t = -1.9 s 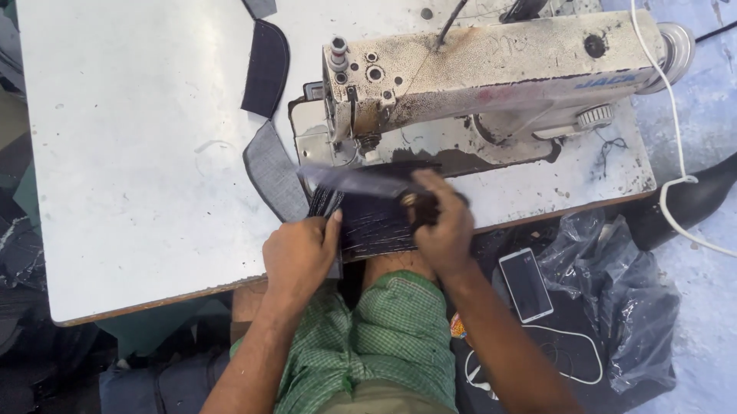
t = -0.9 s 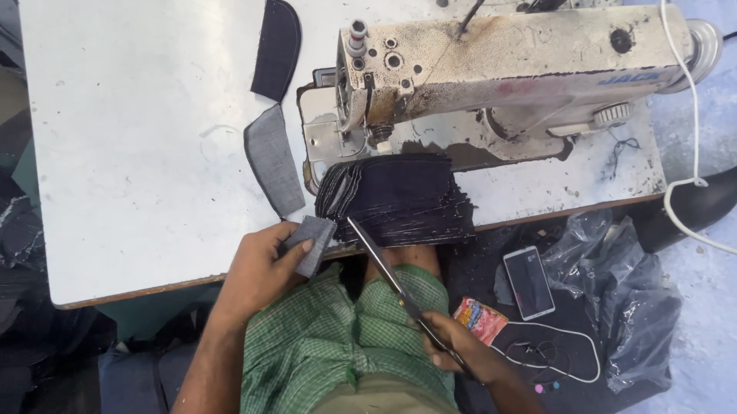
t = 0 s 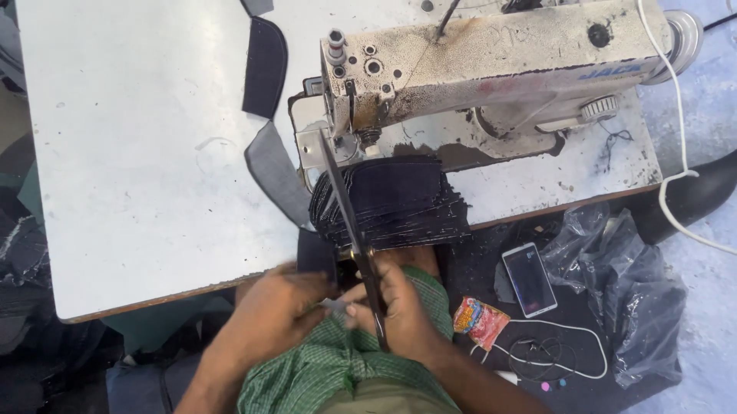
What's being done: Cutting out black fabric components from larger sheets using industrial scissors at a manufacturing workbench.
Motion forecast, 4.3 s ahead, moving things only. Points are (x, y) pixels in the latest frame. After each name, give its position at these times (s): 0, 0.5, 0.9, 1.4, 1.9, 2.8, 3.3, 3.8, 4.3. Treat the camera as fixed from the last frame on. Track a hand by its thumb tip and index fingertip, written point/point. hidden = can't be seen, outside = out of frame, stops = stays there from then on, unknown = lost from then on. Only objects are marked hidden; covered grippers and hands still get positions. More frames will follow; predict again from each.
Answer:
large black tailor's scissors: (357, 241) (448, 202) (421, 126) (308, 177) (368, 200) (387, 281) (475, 197) (414, 135) (323, 175)
chain of stitched dark and grey fabric pieces: (274, 170) (265, 164) (280, 149) (270, 137) (265, 176) (259, 183) (251, 141) (279, 156) (275, 150)
left hand: (325, 314)/(331, 298) (315, 307)/(310, 293) (345, 207)/(331, 228) (339, 225)/(320, 237) (299, 250)/(299, 246) (296, 288)/(299, 280) (309, 304)/(298, 308) (337, 203)/(326, 229) (336, 203)/(322, 226)
right hand: (354, 308)/(361, 271) (436, 269)/(455, 233) (434, 168)/(458, 146) (369, 209)/(353, 169) (380, 268)/(390, 219) (404, 343)/(404, 304) (427, 276)/(446, 243) (423, 169)/(452, 153) (367, 198)/(373, 166)

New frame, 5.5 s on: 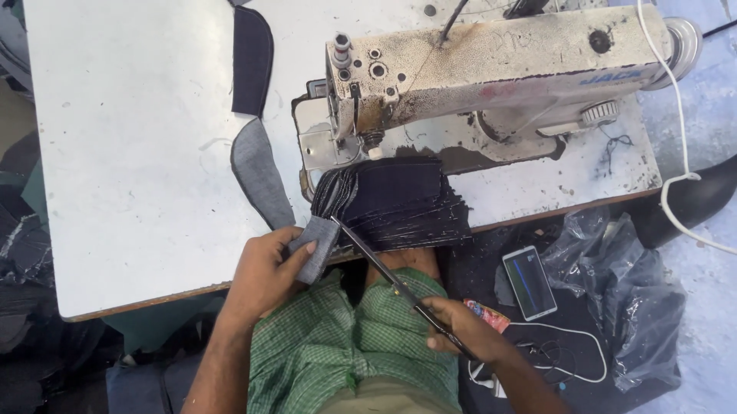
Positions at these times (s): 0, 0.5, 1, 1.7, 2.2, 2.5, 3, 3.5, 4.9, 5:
large black tailor's scissors: (397, 285) (375, 255) (444, 228) (458, 128) (463, 131) (398, 178) (318, 173) (341, 176) (370, 260) (383, 248)
chain of stitched dark and grey fabric pieces: (259, 170) (264, 177) (252, 128) (288, 126) (278, 119) (282, 118) (285, 117) (273, 146) (299, 166) (307, 166)
left hand: (313, 247)/(311, 240) (329, 307)/(343, 294) (305, 279)/(296, 267) (357, 207)/(348, 201) (340, 186)/(327, 204) (337, 190)/(325, 207) (334, 201)/(316, 207) (306, 247)/(304, 240) (338, 317)/(339, 312) (342, 323)/(347, 305)
right hand: (425, 345)/(411, 309) (372, 323)/(382, 280) (420, 311)/(434, 263) (437, 173)/(474, 153) (439, 178)/(472, 162) (417, 200)/(443, 182) (386, 201)/(369, 167) (376, 215)/(387, 175) (374, 328)/(380, 282) (373, 317)/(382, 265)

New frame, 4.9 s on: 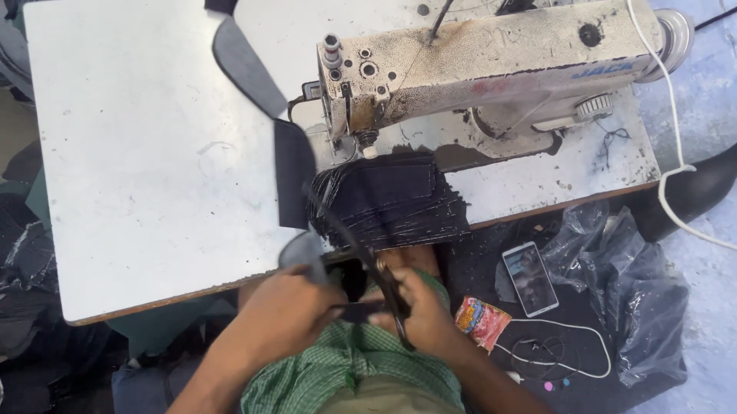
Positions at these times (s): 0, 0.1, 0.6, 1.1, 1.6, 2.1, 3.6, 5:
large black tailor's scissors: (366, 259) (378, 247) (496, 135) (394, 173) (308, 173) (372, 232) (376, 259) (401, 186)
chain of stitched dark and grey fabric pieces: (293, 167) (300, 166) (261, 149) (261, 134) (257, 130) (252, 163) (236, 183) (276, 116)
left hand: (334, 315)/(335, 310) (338, 321)/(343, 303) (347, 244)/(338, 246) (328, 197)/(313, 222) (321, 243)/(308, 230) (296, 248)/(295, 242) (270, 270)/(272, 253) (327, 199)/(307, 194)
right hand: (371, 326)/(377, 280) (370, 315)/(378, 263) (445, 188)/(481, 168) (412, 191)/(440, 171) (348, 205)/(354, 164) (388, 302)/(389, 249) (377, 319)/(384, 277) (411, 214)/(435, 193)

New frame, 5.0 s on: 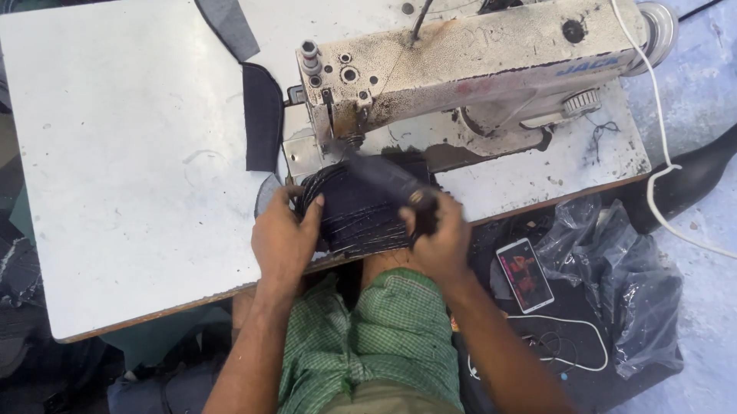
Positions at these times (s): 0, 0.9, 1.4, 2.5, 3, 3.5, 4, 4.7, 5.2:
large black tailor's scissors: (394, 184) (345, 202) (390, 297) (410, 212) (403, 130) (293, 182) (306, 173) (389, 295) (376, 286)
chain of stitched dark and grey fabric pieces: (263, 118) (253, 174) (260, 180) (265, 193) (266, 138) (265, 139) (246, 192) (243, 187) (238, 185)
left hand: (319, 200)/(299, 196) (282, 263)/(281, 256) (288, 266)/(287, 258) (286, 303)/(267, 298) (327, 208)/(312, 218) (331, 221)/(309, 232) (291, 265)/(283, 264) (290, 269)/(290, 262) (280, 289)/(277, 294)
right hand: (405, 213)/(428, 190) (365, 254)/(376, 211) (420, 359)/(409, 317) (389, 285)/(402, 244) (409, 166)/(439, 150) (356, 206)/(352, 175) (344, 212)/(359, 175) (416, 355)/(400, 315) (402, 347)/(396, 307)

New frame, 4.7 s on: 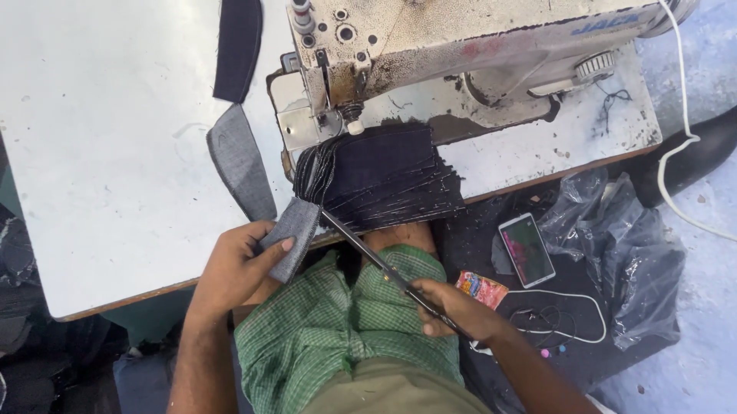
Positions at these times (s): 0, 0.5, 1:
large black tailor's scissors: (391, 274) (378, 264) (330, 231)
left hand: (290, 245)/(290, 239) (280, 266)/(277, 271) (281, 276)/(284, 249)
right hand: (419, 333)/(402, 294) (404, 324)/(398, 285) (356, 299)/(356, 250)

